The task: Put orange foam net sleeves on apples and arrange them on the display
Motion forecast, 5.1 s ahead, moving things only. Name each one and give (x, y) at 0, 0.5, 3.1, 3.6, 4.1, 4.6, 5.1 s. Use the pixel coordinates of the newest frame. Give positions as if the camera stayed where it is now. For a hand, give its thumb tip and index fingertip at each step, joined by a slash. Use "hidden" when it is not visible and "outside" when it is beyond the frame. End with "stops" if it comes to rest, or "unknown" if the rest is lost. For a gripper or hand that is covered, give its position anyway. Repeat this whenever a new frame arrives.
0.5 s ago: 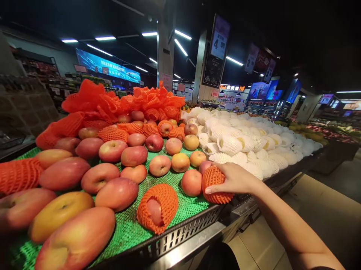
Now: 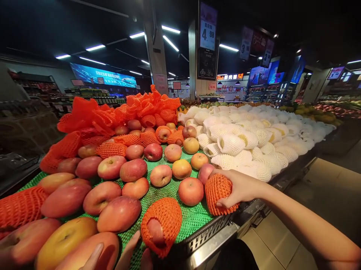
empty orange foam net sleeve: hidden hidden (131, 114) (161, 135) (173, 134) (171, 133) (186, 115)
empty orange foam net sleeve: hidden hidden hidden hidden hidden (170, 153) (164, 161)
right hand: (219, 206)/(214, 186) (211, 202)/(209, 171) (145, 121)/(140, 119) (170, 134)/(164, 135) (183, 142)/(179, 131) (174, 137)/(175, 128) (188, 119)/(191, 111)

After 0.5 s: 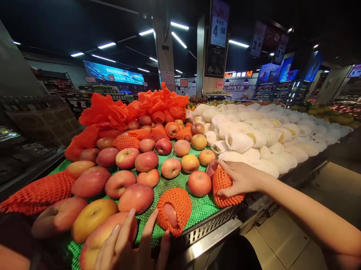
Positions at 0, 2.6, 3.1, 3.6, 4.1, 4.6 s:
empty orange foam net sleeve: hidden (145, 110) (171, 130) (183, 130) (182, 129) (197, 112)
empty orange foam net sleeve: hidden hidden hidden hidden (180, 148) (174, 155)
right hand: (219, 194)/(217, 166) (157, 117)/(152, 115) (180, 129)/(174, 131) (192, 138)/(189, 127) (184, 133)/(186, 124) (198, 116)/(201, 108)

